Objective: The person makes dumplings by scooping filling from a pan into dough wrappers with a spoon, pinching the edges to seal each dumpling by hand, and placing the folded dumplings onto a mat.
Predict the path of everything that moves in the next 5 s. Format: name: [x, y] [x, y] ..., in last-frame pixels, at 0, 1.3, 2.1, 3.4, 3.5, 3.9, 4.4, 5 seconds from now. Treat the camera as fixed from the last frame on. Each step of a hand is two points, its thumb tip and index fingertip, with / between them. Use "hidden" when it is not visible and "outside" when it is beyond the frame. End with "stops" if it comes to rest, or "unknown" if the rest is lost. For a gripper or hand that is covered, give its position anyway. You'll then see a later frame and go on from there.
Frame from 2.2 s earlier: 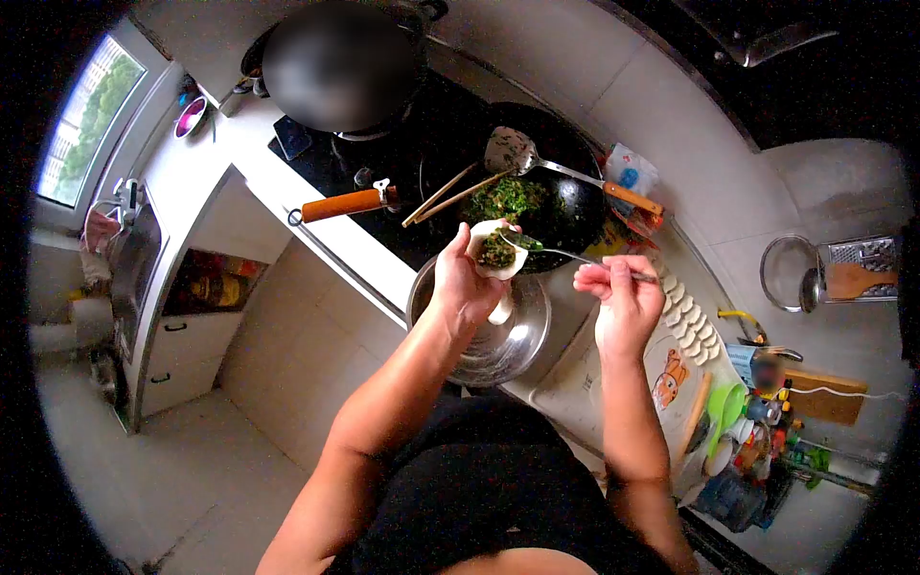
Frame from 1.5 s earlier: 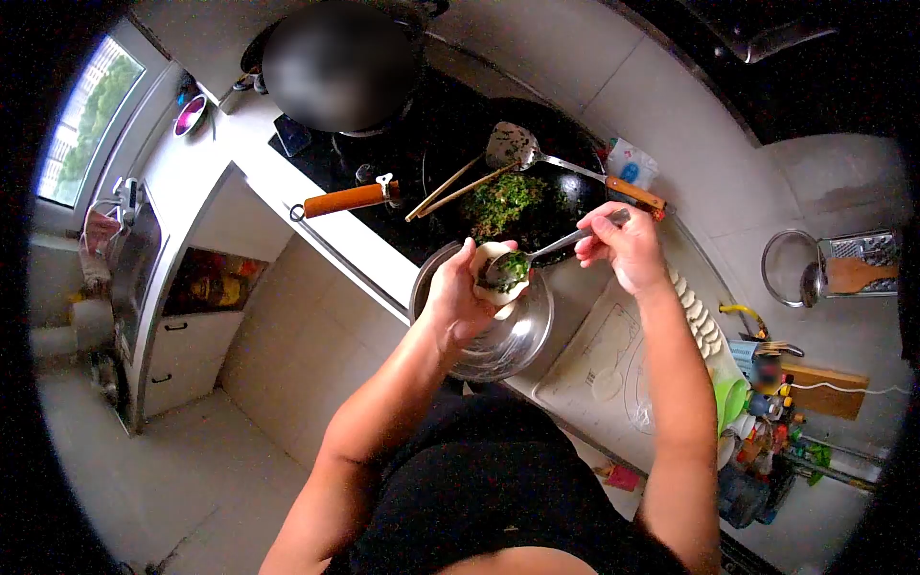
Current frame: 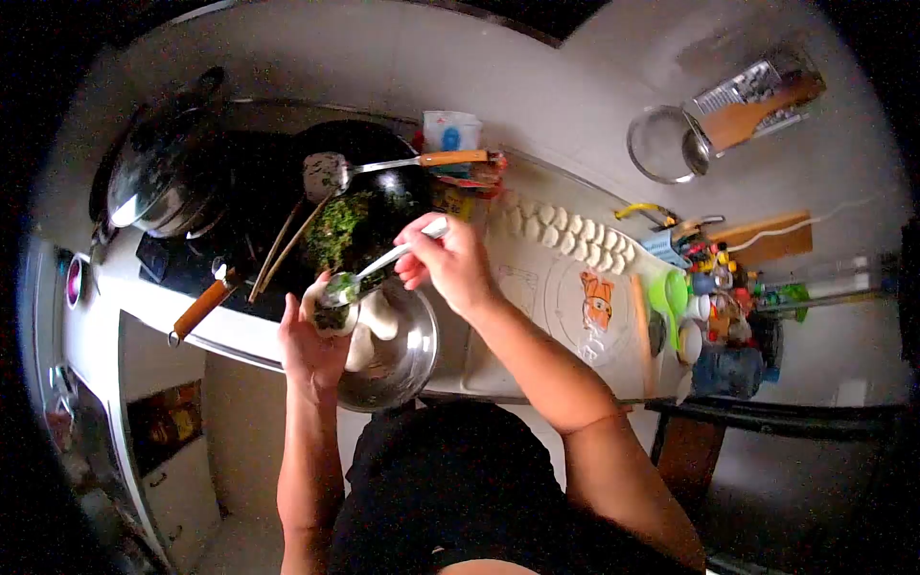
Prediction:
metal spoon: [379, 263] [354, 279] stops
white dumpling wrapper: [331, 306] [332, 351] [375, 383] [393, 402] [393, 392] [391, 369] [396, 393] [402, 394]
left hand: [290, 291]/[328, 271] [284, 338]/[332, 315] [411, 392]/[398, 339] [426, 408]/[404, 354] [417, 400]/[390, 347] [407, 393]/[369, 345] [418, 410]/[389, 362] [427, 411]/[404, 354]
right hand: [407, 232]/[401, 242] [363, 374]/[355, 371] [388, 367]/[387, 358] [410, 401]/[410, 385] [404, 405]/[398, 372] [422, 374]/[423, 344] [414, 397]/[416, 374] [425, 375]/[424, 372]

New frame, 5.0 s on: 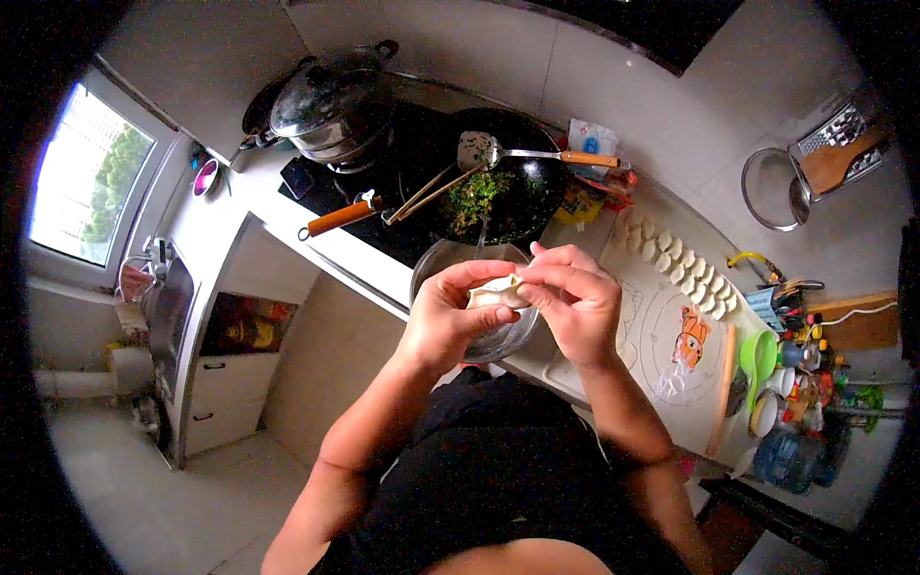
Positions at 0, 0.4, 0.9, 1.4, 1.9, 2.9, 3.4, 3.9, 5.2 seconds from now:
white dumpling wrapper: [499, 293] [522, 282] [535, 258] [539, 253] [547, 263] [534, 284] [534, 298] [529, 289] [616, 355]
left hand: [513, 314]/[511, 267] [527, 307]/[525, 251] [514, 260]/[509, 245] [528, 256]/[526, 237] [547, 256]/[544, 241] [515, 266]/[541, 274] [514, 276]/[535, 286] [512, 265]/[538, 273] [632, 344]/[630, 350]
right hand: [523, 283]/[524, 275] [542, 270]/[544, 239] [556, 272]/[561, 249] [552, 267]/[559, 242] [562, 265]/[559, 248] [545, 266]/[541, 272] [524, 272]/[516, 280] [545, 260]/[509, 270] [631, 342]/[610, 329]

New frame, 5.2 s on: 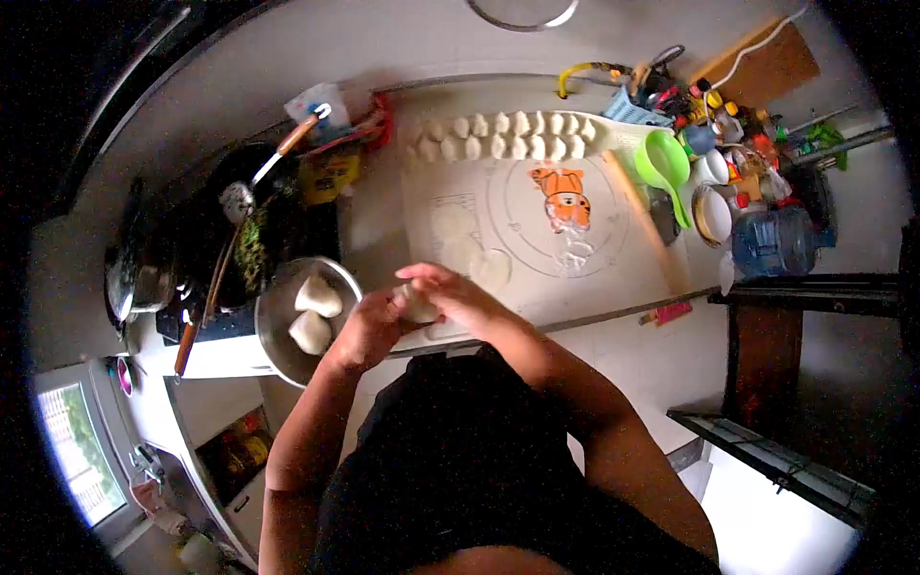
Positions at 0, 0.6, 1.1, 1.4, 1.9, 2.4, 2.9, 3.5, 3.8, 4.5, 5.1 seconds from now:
metal spoon: [255, 282] [255, 282] [255, 282] [255, 282] [255, 282] [255, 282] [255, 282] [266, 200] [279, 216] [288, 241] [297, 231]
white dumpling wrapper: [417, 302] [584, 238] [587, 222] [593, 153] stops
white dumpling wrapper: [451, 223] [451, 223] [451, 223] [451, 223] [451, 223] [454, 214] [294, 344] [283, 351] [253, 349] [259, 355] [225, 342]
left hand: [399, 291]/[424, 289] [550, 231]/[554, 212] [520, 272]/[520, 263] [515, 268]/[514, 264] [433, 230]/[426, 223] [454, 214]/[443, 216] [271, 340]/[282, 323] [264, 345]/[267, 339] [229, 349]/[242, 340] [236, 351]/[249, 336] [200, 345]/[211, 323]
right hand: [414, 282]/[400, 278] [590, 237]/[592, 234] [594, 219]/[595, 215] [598, 146]/[599, 145] [532, 220]/[533, 220] [536, 229]/[537, 232] [271, 293]/[246, 281] [248, 199]/[252, 196] [262, 207]/[264, 213] [272, 225]/[278, 231] [290, 210]/[291, 220]

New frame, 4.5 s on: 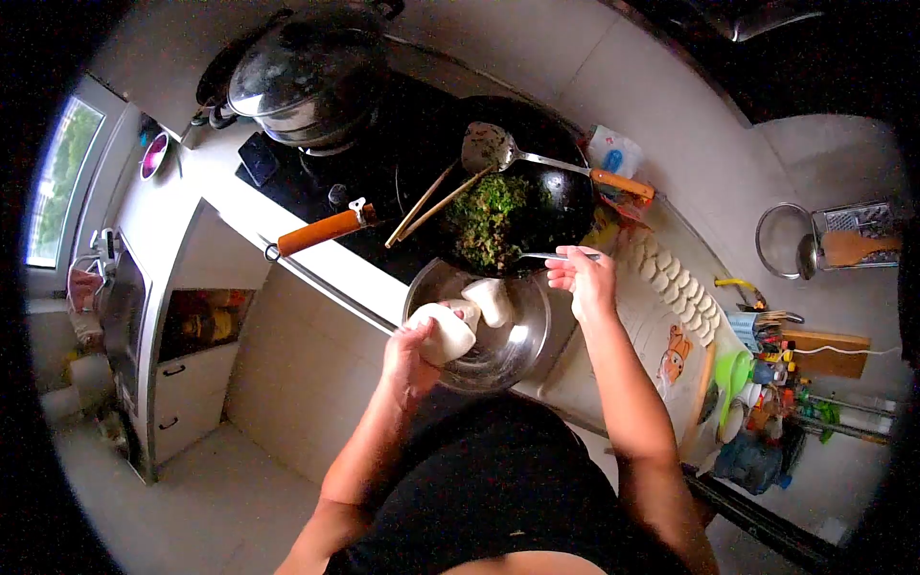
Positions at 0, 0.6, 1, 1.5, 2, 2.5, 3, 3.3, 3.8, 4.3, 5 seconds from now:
metal spoon: [546, 256] [556, 253] [572, 237] [545, 261] [564, 248] [562, 256] [542, 268] [555, 260] [565, 264] [544, 263] [566, 274]
white dumpling wrapper: [441, 333] [428, 299] [505, 232] [521, 223] [490, 240] [492, 265] [484, 271] [484, 278] [501, 292] [498, 289] [487, 276]
left hand: [429, 317]/[445, 307] [398, 281]/[425, 265] [471, 210]/[498, 195] [480, 206]/[509, 196] [452, 221]/[484, 205] [451, 239]/[491, 227] [443, 246]/[481, 236] [446, 251]/[485, 242] [469, 252]/[515, 258] [466, 252]/[509, 255] [452, 245]/[494, 240]
right hand: [571, 245]/[560, 249] [591, 249]/[575, 250] [610, 251]/[594, 241] [565, 313]/[563, 297] [618, 280]/[601, 263] [620, 250]/[603, 253] [595, 250]/[579, 257] [605, 240]/[590, 247] [622, 222]/[610, 232] [575, 232]/[569, 243] [625, 256]/[613, 263]

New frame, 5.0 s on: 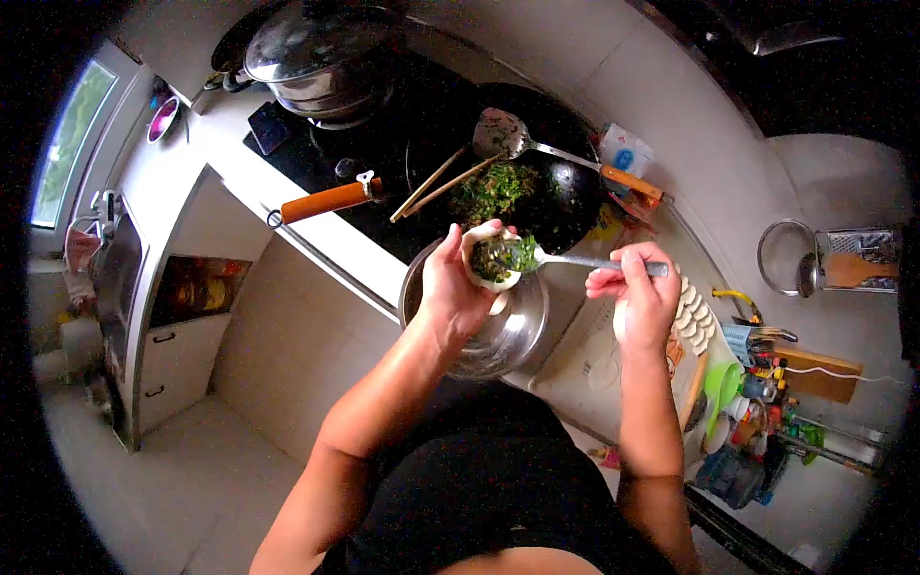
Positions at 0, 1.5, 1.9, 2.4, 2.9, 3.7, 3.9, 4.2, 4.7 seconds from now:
metal spoon: [572, 260] hidden [549, 254] [549, 254] [549, 254] [549, 254] hidden hidden hidden
white dumpling wrapper: [492, 257] [516, 277] [548, 316] [564, 328] [567, 314] [596, 304] [608, 304] stops
left hand: [458, 224]/[501, 222] [488, 235]/[539, 244] [565, 339]/[568, 286] [582, 347]/[590, 294] [571, 330]/[574, 282] [592, 324]/[585, 266] [606, 330]/[593, 270] [607, 340]/[606, 280] [608, 340]/[609, 283]
right hand: [632, 248]/[619, 254] [545, 308]/[549, 298] [569, 315]/[586, 312] [575, 317]/[585, 308] [579, 334]/[592, 304] [614, 332]/[647, 283] [620, 334]/[639, 301] [626, 331]/[643, 308] [615, 326]/[635, 306]

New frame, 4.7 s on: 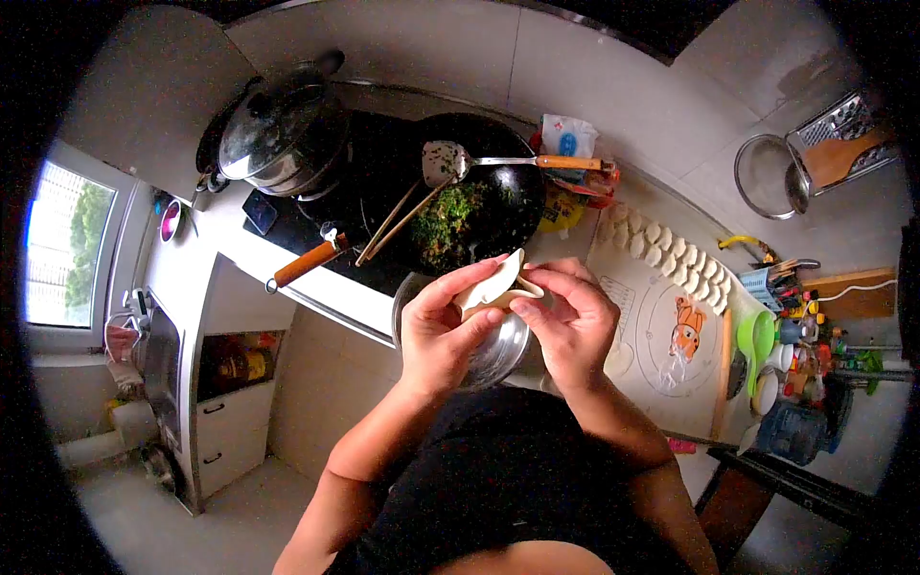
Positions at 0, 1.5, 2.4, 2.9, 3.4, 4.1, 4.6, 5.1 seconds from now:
white dumpling wrapper: [497, 286] [514, 312] [548, 264] [558, 280] [563, 294] [543, 315] [549, 330] [544, 332]
left hand: [504, 314]/[491, 261] [524, 325]/[530, 282] [530, 271]/[522, 249] [544, 291]/[534, 269] [545, 282]/[545, 269] [528, 291]/[554, 301] [535, 302]/[554, 325] [535, 309]/[553, 324]
right hand: [514, 299]/[528, 276] [527, 304]/[529, 284] [559, 285]/[575, 252] [567, 290]/[573, 258] [569, 301]/[568, 276] [556, 300]/[548, 303] [565, 311]/[565, 321] [572, 308]/[546, 325]

